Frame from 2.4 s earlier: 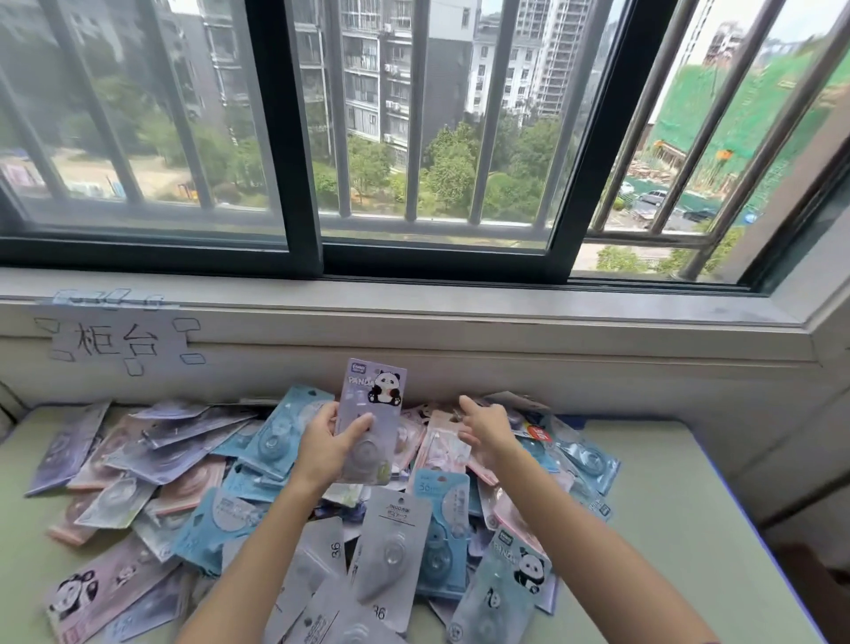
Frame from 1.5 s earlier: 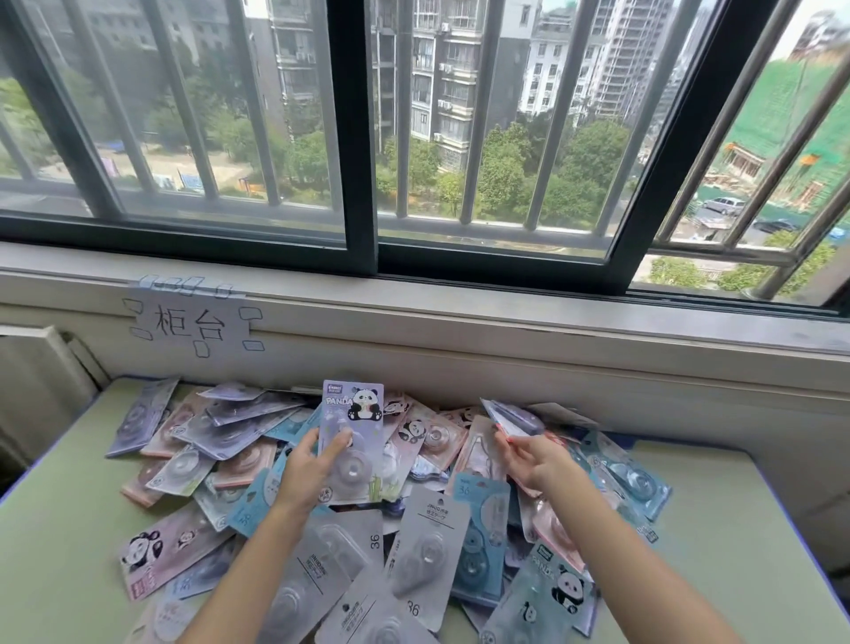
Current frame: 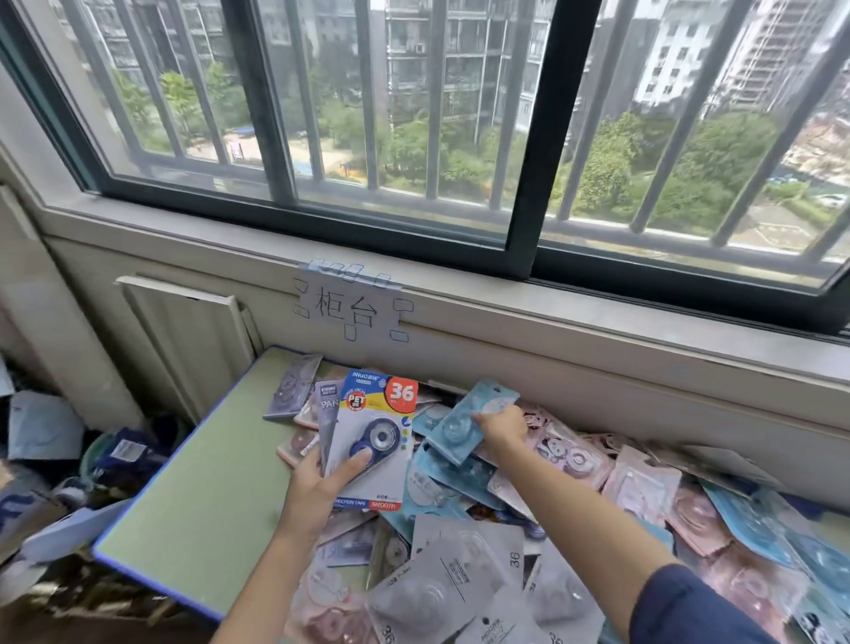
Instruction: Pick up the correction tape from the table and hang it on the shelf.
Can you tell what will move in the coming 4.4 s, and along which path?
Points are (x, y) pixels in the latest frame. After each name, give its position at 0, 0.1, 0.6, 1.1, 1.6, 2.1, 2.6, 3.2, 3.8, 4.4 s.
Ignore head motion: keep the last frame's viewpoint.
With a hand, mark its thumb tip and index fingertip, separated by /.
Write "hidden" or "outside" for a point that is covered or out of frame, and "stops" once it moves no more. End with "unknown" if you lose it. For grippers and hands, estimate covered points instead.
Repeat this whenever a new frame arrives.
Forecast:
purple panda correction tape pack: (327, 414) (344, 410) (566, 426) outside hidden hidden hidden hidden hidden hidden
blue, yellow and red 36 correction tape pack: (373, 441) (388, 439) (626, 484) outside hidden hidden hidden hidden hidden hidden
light blue correction tape pack: (467, 421) (482, 420) (757, 513) outside hidden hidden hidden hidden hidden hidden
left hand: (376, 460)/(363, 437) (385, 456)/(379, 435) (610, 498)/(599, 467) outside unknown
right hand: (468, 414)/(497, 422) (477, 416)/(495, 419) (730, 485)/(727, 476) outside unknown

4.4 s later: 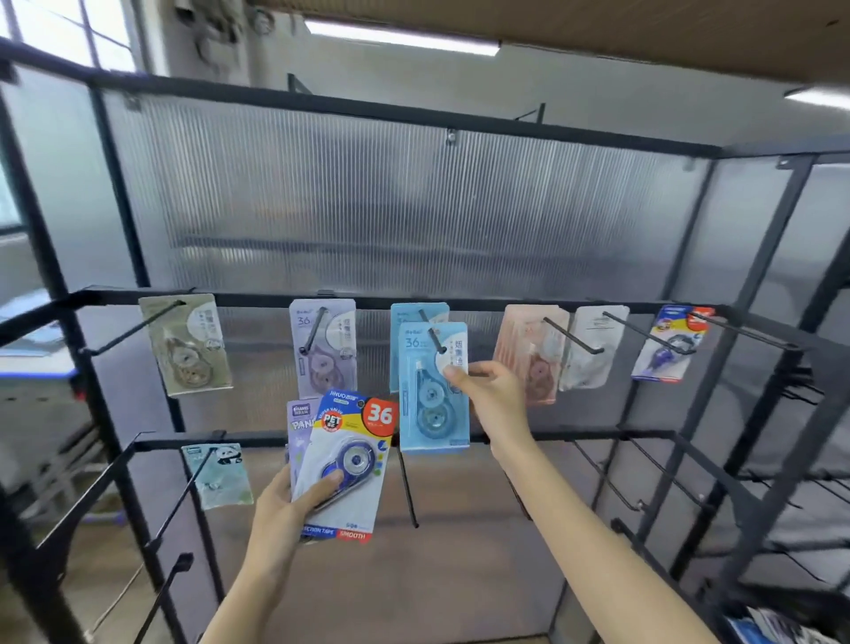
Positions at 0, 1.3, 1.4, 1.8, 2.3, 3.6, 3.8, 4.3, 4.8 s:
purple panda correction tape pack: (300, 436) (249, 451) (266, 452) (438, 490) (624, 451) (587, 439) (565, 450) (423, 472) (275, 510)
blue, yellow and red 36 correction tape pack: (347, 465) (316, 482) (332, 486) (530, 490) (806, 420) (678, 348) (676, 347) (676, 347) hidden
light blue correction tape pack: (433, 386) (422, 351) stops
left hand: (346, 482)/(338, 461) (296, 511)/(296, 478) (313, 517)/(311, 482) (426, 480)/(441, 488) (609, 441)/(617, 445) (573, 433)/(576, 436) (552, 445)/(557, 447) (408, 464)/(420, 453) (200, 474)/(213, 463)
right hand: (446, 367)/(462, 370) (356, 439)/(358, 447) (374, 444)/(375, 450) (571, 444)/(564, 441) outside/(840, 380) (709, 349)/(712, 356) (687, 389)/(686, 397) (468, 435)/(456, 439) (316, 465)/(303, 483)

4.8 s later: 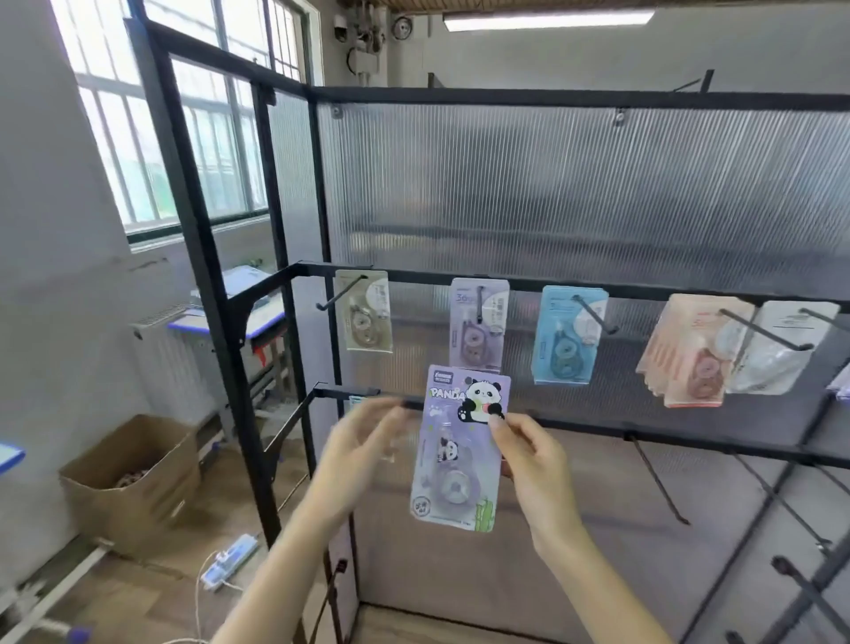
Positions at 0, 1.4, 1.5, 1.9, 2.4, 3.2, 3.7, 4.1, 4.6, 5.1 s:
purple panda correction tape pack: (460, 449) (442, 531) (441, 513) (452, 455) (452, 442) (452, 442) hidden hidden hidden hidden
left hand: (398, 411)/(404, 405) (344, 315)/(343, 293) (344, 315)/(343, 293) (342, 315)/(344, 293) (339, 387)/(316, 354) outside outside outside outside outside
right hand: (491, 418)/(479, 432) (463, 501)/(464, 520) (463, 486)/(463, 502) (466, 439)/(476, 458) (450, 501)/(448, 510) (158, 643)/(138, 612) outside outside outside outside

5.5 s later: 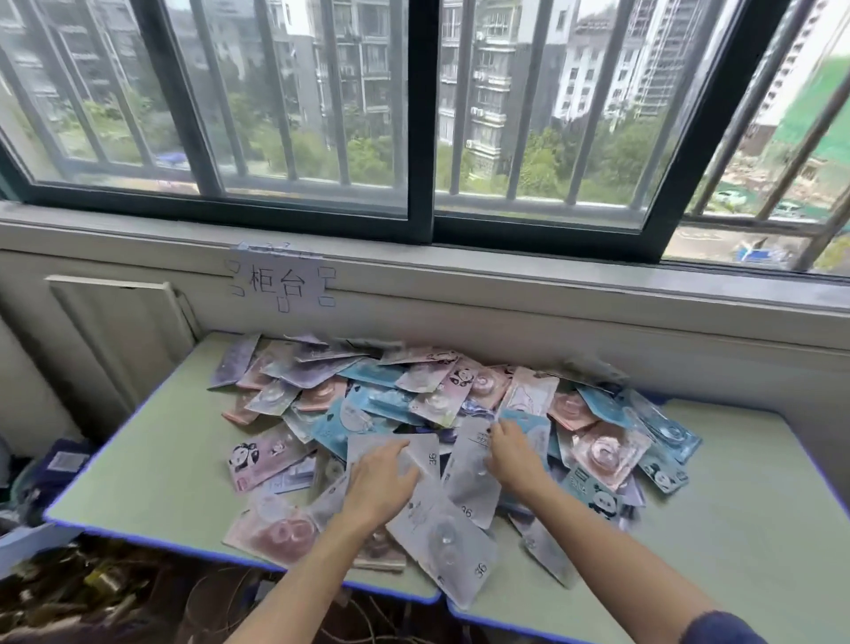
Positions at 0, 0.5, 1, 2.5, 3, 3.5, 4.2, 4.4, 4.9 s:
white 36 correction tape pack: (471, 471) (480, 451) (488, 365) (420, 352) (402, 353) (423, 357) (575, 398) (665, 463) outside
light blue correction tape pack: (530, 440) (530, 440) (530, 440) (448, 378) (435, 373) (459, 380) (606, 442) (694, 532) outside
pink correction tape pack: (529, 394) (529, 394) (529, 394) (529, 394) (523, 402) (532, 401) (738, 495) outside hidden
left hand: (413, 464)/(405, 436) (435, 415)/(428, 393) (501, 373)/(487, 363) (447, 381)/(437, 373) (433, 380)/(421, 373) (456, 386)/(441, 381) (607, 451)/(586, 435) (692, 532)/(678, 500) outside
right hand: (494, 455)/(492, 433) (492, 427)/(505, 409) (505, 334)/(517, 329) (465, 347)/(473, 352) (515, 403)/(555, 391) (518, 408)/(543, 405) (731, 505)/(752, 516) outside unknown

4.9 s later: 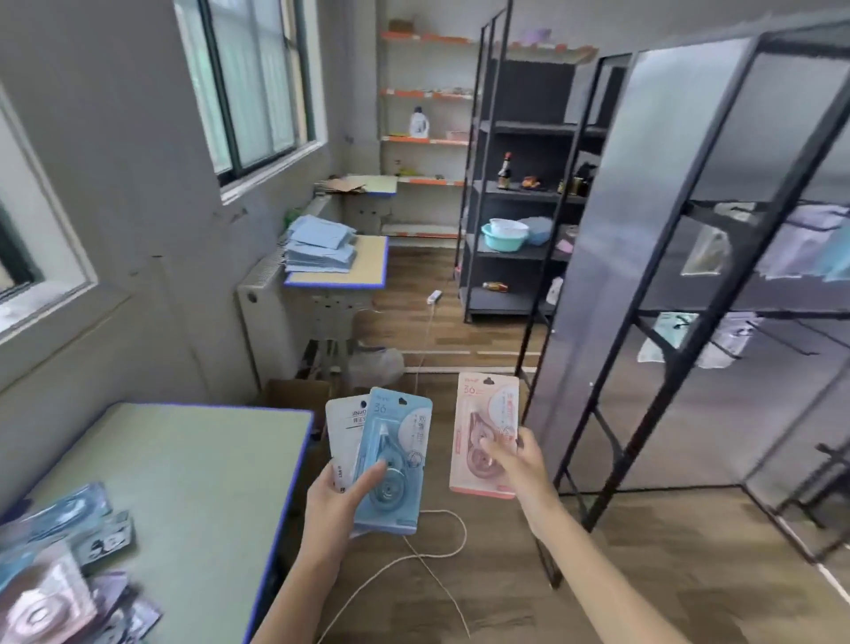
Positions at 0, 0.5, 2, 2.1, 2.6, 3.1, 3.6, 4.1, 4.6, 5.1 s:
white 36 correction tape pack: (345, 433) (690, 402) outside outside outside outside outside outside outside outside
light blue correction tape pack: (392, 461) (694, 443) outside outside outside outside outside outside outside outside
pink correction tape pack: (485, 434) (811, 466) outside outside outside outside stops
left hand: (387, 471)/(371, 453) (710, 451)/(681, 436) outside outside outside outside outside outside outside outside
right hand: (481, 441)/(494, 429) (817, 476)/(832, 466) outside outside outside outside outside outside outside outside

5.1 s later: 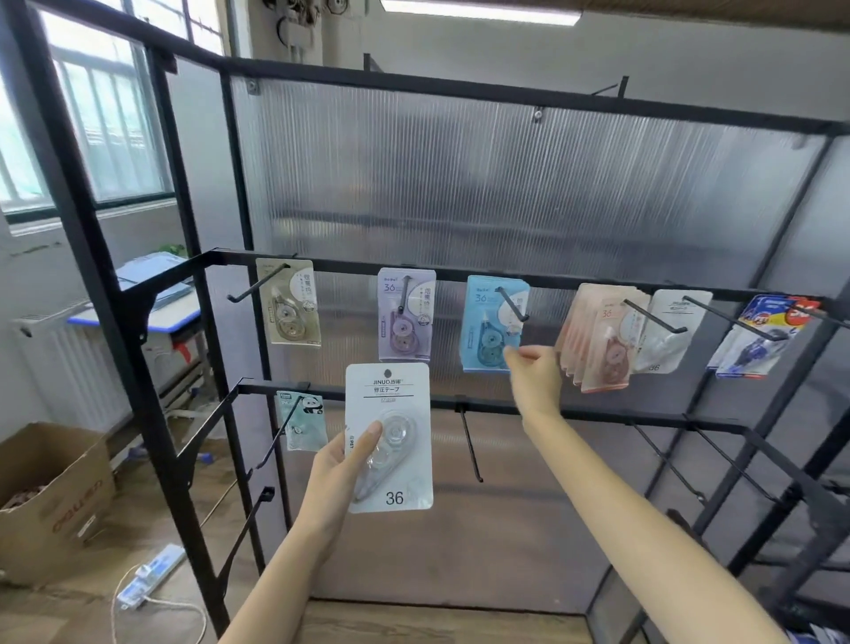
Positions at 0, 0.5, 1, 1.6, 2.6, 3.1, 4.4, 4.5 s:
white 36 correction tape pack: (389, 437) (555, 429) (811, 416) (813, 398) (706, 343) hidden hidden hidden
left hand: (379, 429)/(391, 422) (540, 421)/(544, 420) (664, 352)/(653, 339) (683, 338)/(671, 314) (591, 427)/(561, 404) outside/(171, 626) outside outside
right hand: (507, 347)/(512, 355) (599, 390)/(588, 393) (815, 375)/(798, 381) (803, 353)/(799, 365) (639, 414)/(634, 417) (253, 602)/(237, 562) outside outside

